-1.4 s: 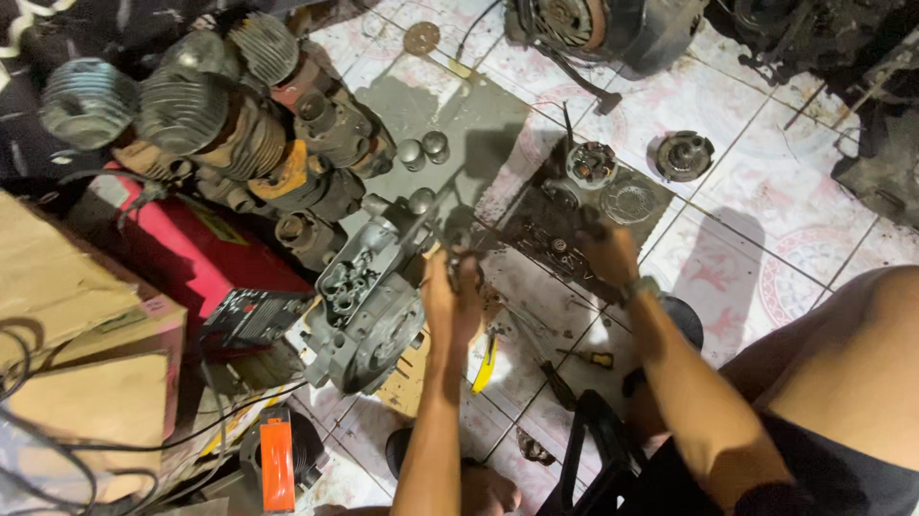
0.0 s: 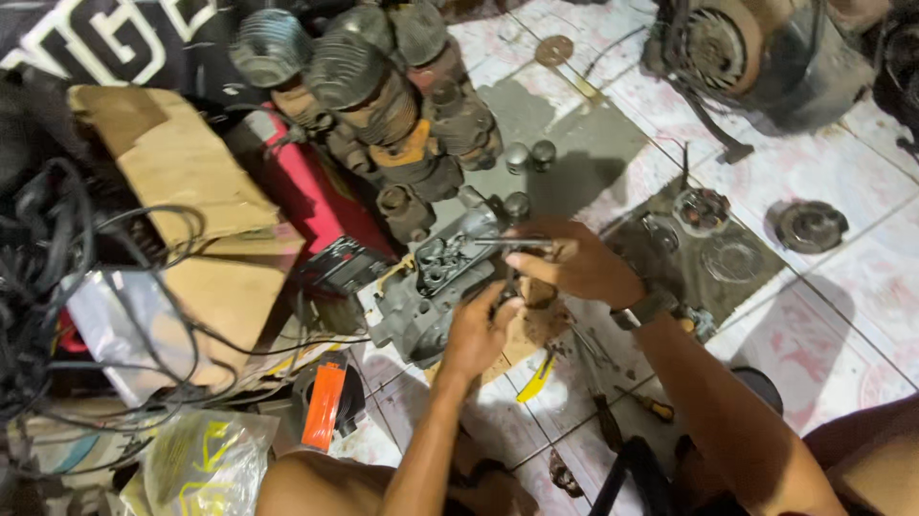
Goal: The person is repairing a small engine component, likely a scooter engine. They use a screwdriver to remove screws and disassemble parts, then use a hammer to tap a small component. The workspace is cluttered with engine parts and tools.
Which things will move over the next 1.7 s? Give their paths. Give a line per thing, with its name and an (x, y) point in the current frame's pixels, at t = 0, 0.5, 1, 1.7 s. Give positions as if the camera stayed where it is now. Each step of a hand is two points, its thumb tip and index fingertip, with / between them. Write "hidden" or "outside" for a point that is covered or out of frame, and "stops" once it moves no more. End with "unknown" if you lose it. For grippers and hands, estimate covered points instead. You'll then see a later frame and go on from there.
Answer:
slim metal screwdriver: (513, 242) (395, 248) (395, 251) (381, 260)
small dark metal part: (505, 294) (370, 299) hidden hidden
left hand: (520, 302)/(520, 288) (380, 287)/(388, 267) (402, 289)/(408, 273) (410, 289)/(413, 277)
right hand: (511, 262)/(505, 234) (407, 252)/(403, 239) (399, 257)/(394, 244) (393, 267)/(391, 257)

